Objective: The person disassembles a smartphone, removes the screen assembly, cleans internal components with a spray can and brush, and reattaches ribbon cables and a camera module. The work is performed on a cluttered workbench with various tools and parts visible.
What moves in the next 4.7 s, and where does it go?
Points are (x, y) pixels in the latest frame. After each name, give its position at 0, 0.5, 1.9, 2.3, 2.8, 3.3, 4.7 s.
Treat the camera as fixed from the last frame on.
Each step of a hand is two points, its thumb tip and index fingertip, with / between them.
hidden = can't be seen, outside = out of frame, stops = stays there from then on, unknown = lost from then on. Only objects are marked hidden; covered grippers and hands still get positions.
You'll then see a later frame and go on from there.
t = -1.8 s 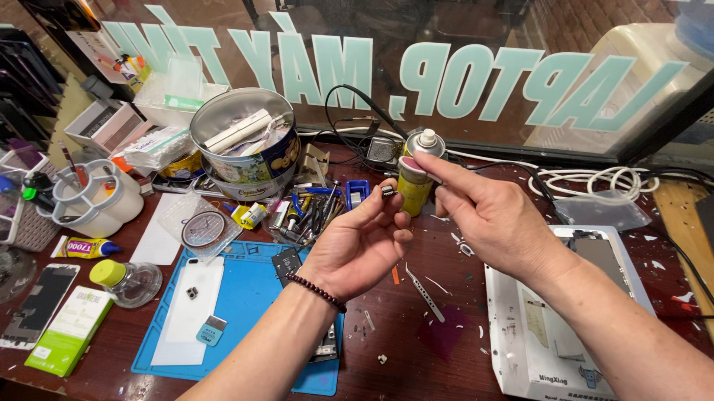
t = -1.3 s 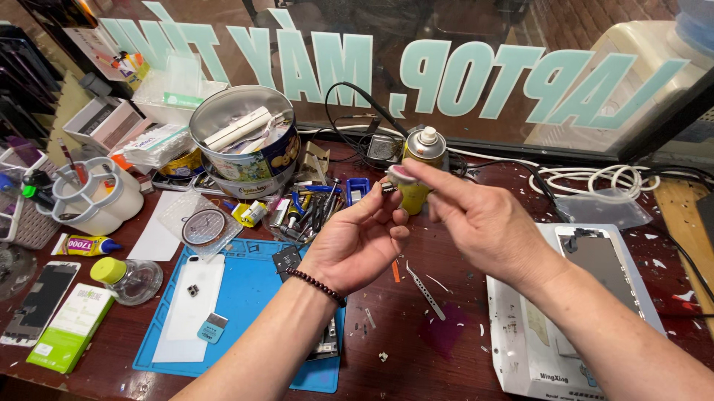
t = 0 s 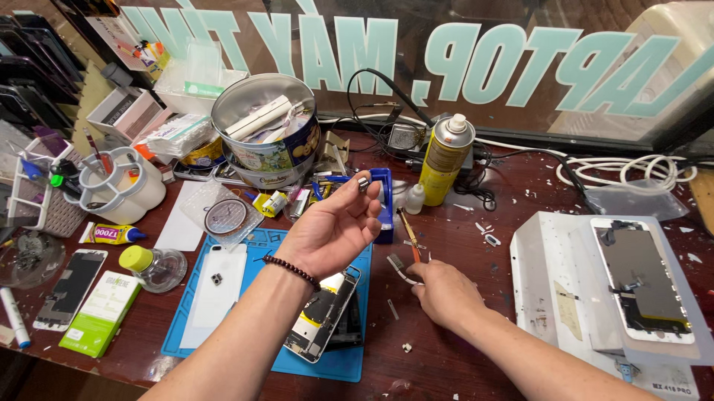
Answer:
small black and silver phone module: (364, 183) (382, 195) outside outside (669, 223) (647, 222) (645, 219)
left hand: (353, 179)/(365, 176) (378, 201)/(392, 180) outside (699, 226)/(696, 225) (619, 220)/(614, 214) (620, 229)/(619, 226) (632, 245)/(633, 238)
right hand: (417, 290)/(413, 274) (423, 221)/(421, 213) outside outside (683, 230)/(672, 219) (660, 231)/(651, 220) (658, 227)/(649, 216)

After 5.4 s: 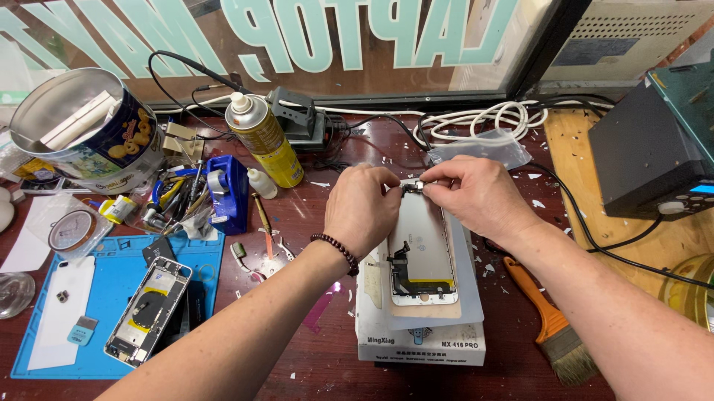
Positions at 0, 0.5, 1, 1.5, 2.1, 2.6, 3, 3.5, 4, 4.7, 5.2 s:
tiny metal bracket: hidden hidden hidden hidden hidden hidden hidden hidden hidden (458, 192) (464, 144)
left hand: (396, 189)/(395, 188) (396, 190)/(396, 186) (408, 186)/(402, 183) (409, 188)/(401, 185) (407, 184)/(397, 183) (405, 185)/(408, 182) (407, 186)/(408, 181) (408, 185)/(401, 179) (408, 186)/(390, 162) (409, 185)/(394, 163) (400, 137)/(396, 143)
right hand: (429, 190)/(425, 179) (423, 191)/(418, 181) (424, 191)/(419, 181) (421, 183)/(420, 181) (418, 184)/(419, 184) (423, 183)/(420, 182) (422, 187)/(420, 185) (479, 152)/(477, 159) (524, 188)/(523, 192) (456, 198)/(467, 192) (473, 154)/(476, 156)

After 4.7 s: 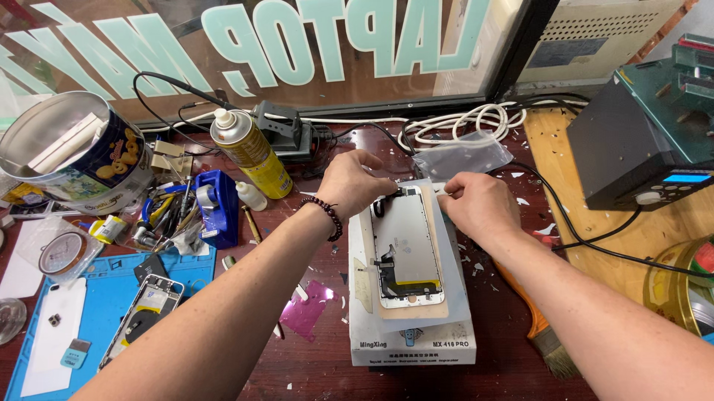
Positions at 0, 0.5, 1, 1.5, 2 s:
tiny metal bracket: (442, 194) (441, 147) (394, 169) (394, 188) (393, 191)
left hand: (392, 190)/(378, 169) (379, 144)/(376, 150) (388, 168)/(385, 159) (365, 180)/(375, 171) (381, 184)/(381, 176)
right hand: (439, 200)/(450, 193) (451, 157)/(454, 159) (404, 174)/(399, 167) (403, 192)/(403, 184) (402, 193)/(401, 186)

